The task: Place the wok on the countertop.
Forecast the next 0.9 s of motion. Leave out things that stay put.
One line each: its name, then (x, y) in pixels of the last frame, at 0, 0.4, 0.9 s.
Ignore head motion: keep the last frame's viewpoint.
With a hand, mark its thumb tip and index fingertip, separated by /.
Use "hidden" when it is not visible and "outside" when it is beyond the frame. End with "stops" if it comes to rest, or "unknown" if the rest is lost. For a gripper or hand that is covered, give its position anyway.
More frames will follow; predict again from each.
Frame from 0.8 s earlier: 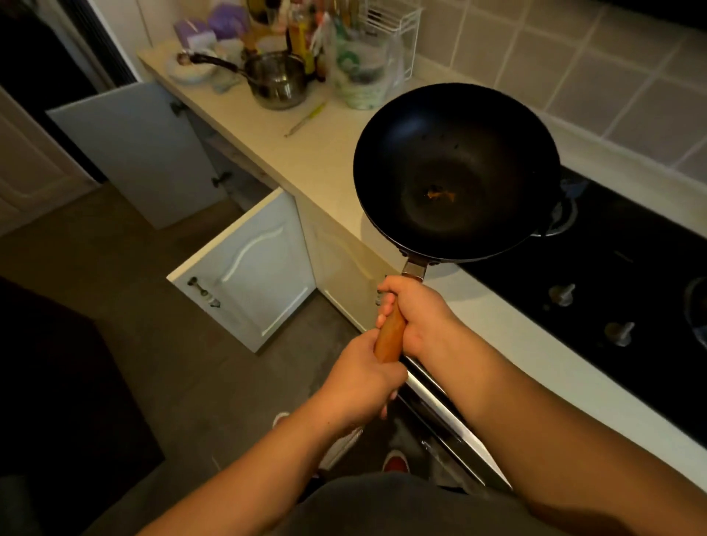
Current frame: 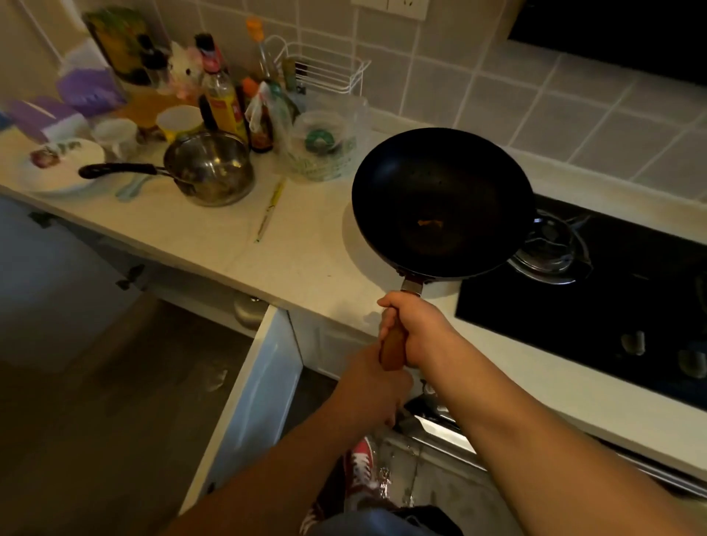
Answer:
black wok with wooden handle: (442, 207) (423, 185) (421, 168)
left hand: (399, 383)/(403, 380) (388, 324)/(389, 318) (391, 289)/(394, 284)
right hand: (380, 307)/(390, 313) (371, 271)/(378, 273) (373, 245)/(381, 244)

